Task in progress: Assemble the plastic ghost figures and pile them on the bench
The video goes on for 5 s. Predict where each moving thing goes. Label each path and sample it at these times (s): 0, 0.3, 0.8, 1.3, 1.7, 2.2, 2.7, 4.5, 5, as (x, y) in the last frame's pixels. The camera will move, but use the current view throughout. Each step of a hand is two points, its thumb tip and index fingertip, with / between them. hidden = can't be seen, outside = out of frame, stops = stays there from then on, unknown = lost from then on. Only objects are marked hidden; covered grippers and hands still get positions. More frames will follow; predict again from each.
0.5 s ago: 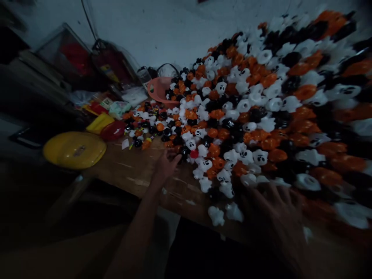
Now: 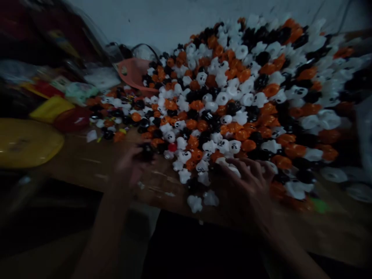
black ghost figure: (145, 153) (175, 164) (193, 173) (199, 177) (182, 177) (185, 198) (187, 218) hidden (240, 185)
black piece with purple stem: hidden (209, 176) (207, 181) (210, 183) (229, 182) (218, 208) (216, 218) hidden hidden
white ghost figure: (195, 203) (195, 203) (195, 203) (195, 203) (195, 203) (195, 203) (206, 216) hidden hidden
left hand: (147, 149)/(151, 145) (178, 154)/(183, 157) (190, 157)/(195, 167) (196, 160)/(204, 173) (186, 161)/(189, 175) (193, 213)/(200, 197) (199, 222)/(200, 211) unknown
right hand: (228, 180)/(222, 166) (221, 187)/(215, 177) (215, 192)/(212, 185) (215, 193)/(213, 187) (232, 196)/(232, 187) (224, 219)/(221, 207) (223, 228)/(219, 218) (336, 194)/(325, 189) (319, 169)/(313, 164)

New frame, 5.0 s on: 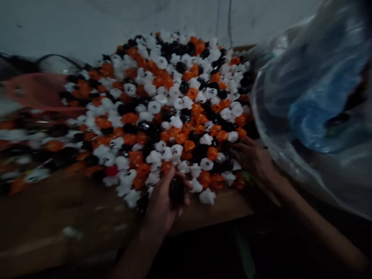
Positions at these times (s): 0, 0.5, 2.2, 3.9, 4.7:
black ghost figure: (177, 190) (146, 198) hidden hidden hidden
green plastic piece: (245, 177) (245, 177) (245, 177) (168, 187) (55, 160)
left hand: (173, 169)/(180, 179) (140, 176)/(152, 185) (185, 206)/(192, 208) unknown
right hand: (233, 151)/(231, 148) (172, 202)/(162, 190) (250, 184)/(246, 181) (192, 202)/(190, 175) (226, 146)/(232, 151)

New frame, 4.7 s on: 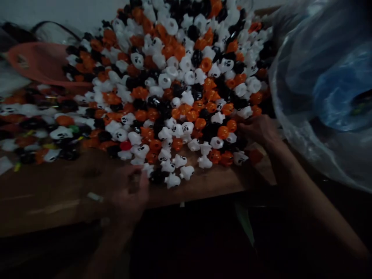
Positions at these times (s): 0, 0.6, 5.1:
left hand: (149, 180)/(143, 175) (170, 174)/(170, 165) unknown
right hand: (239, 124)/(244, 130) (273, 113)/(266, 109) (201, 165)/(197, 146)

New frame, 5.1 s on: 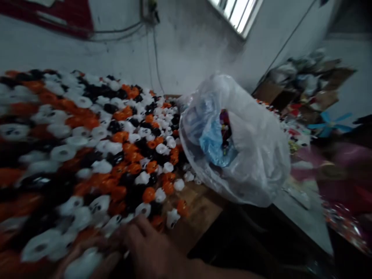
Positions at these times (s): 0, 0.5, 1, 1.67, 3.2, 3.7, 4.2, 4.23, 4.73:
white ghost figure: hidden hidden outside outside hidden hidden (101, 220) (89, 231) (70, 263)
black ghost figure: hidden hidden (104, 246) (109, 262) hidden hidden hidden hidden hidden
right hand: (113, 269)/(106, 238) (220, 144)/(224, 143) (207, 171)/(196, 160) (137, 251)/(128, 237) (220, 131)/(222, 131) (223, 128)/(226, 128) (120, 232)/(107, 205) (112, 241)/(95, 215) (111, 252)/(116, 232)

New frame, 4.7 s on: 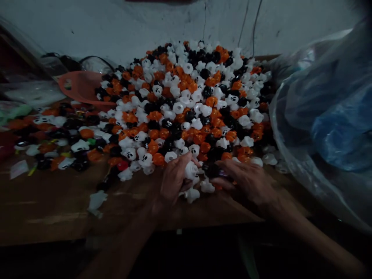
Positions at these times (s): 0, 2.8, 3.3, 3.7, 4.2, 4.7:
orange piece with purple stem: hidden hidden (164, 216) (123, 211) (140, 181) (155, 176)
small white ghost figure: hidden hidden (128, 177) (113, 181) (111, 198) (147, 197)
black ghost figure: hidden hidden hidden hidden (125, 178) (140, 182)
left hand: (192, 154)/(199, 168) (55, 165)/(30, 154) (132, 177)/(125, 169) (106, 179)/(113, 167) (120, 179)/(126, 170) (153, 175)/(159, 168)

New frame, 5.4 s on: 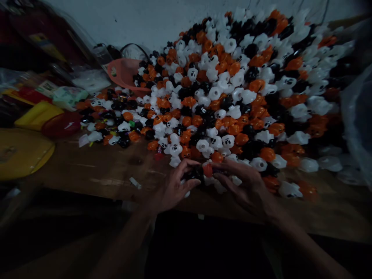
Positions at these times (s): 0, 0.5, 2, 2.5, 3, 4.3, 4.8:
orange piece with purple stem: (208, 170) (217, 182) hidden hidden hidden hidden hidden
small white ghost figure: (187, 193) (202, 200) hidden hidden (300, 231) (278, 181) (265, 222)
black ghost figure: (195, 173) (206, 181) hidden hidden hidden hidden hidden
left hand: (198, 177)/(201, 163) (213, 183)/(217, 172) unknown
right hand: (218, 176)/(210, 166) (227, 189)/(219, 177) unknown

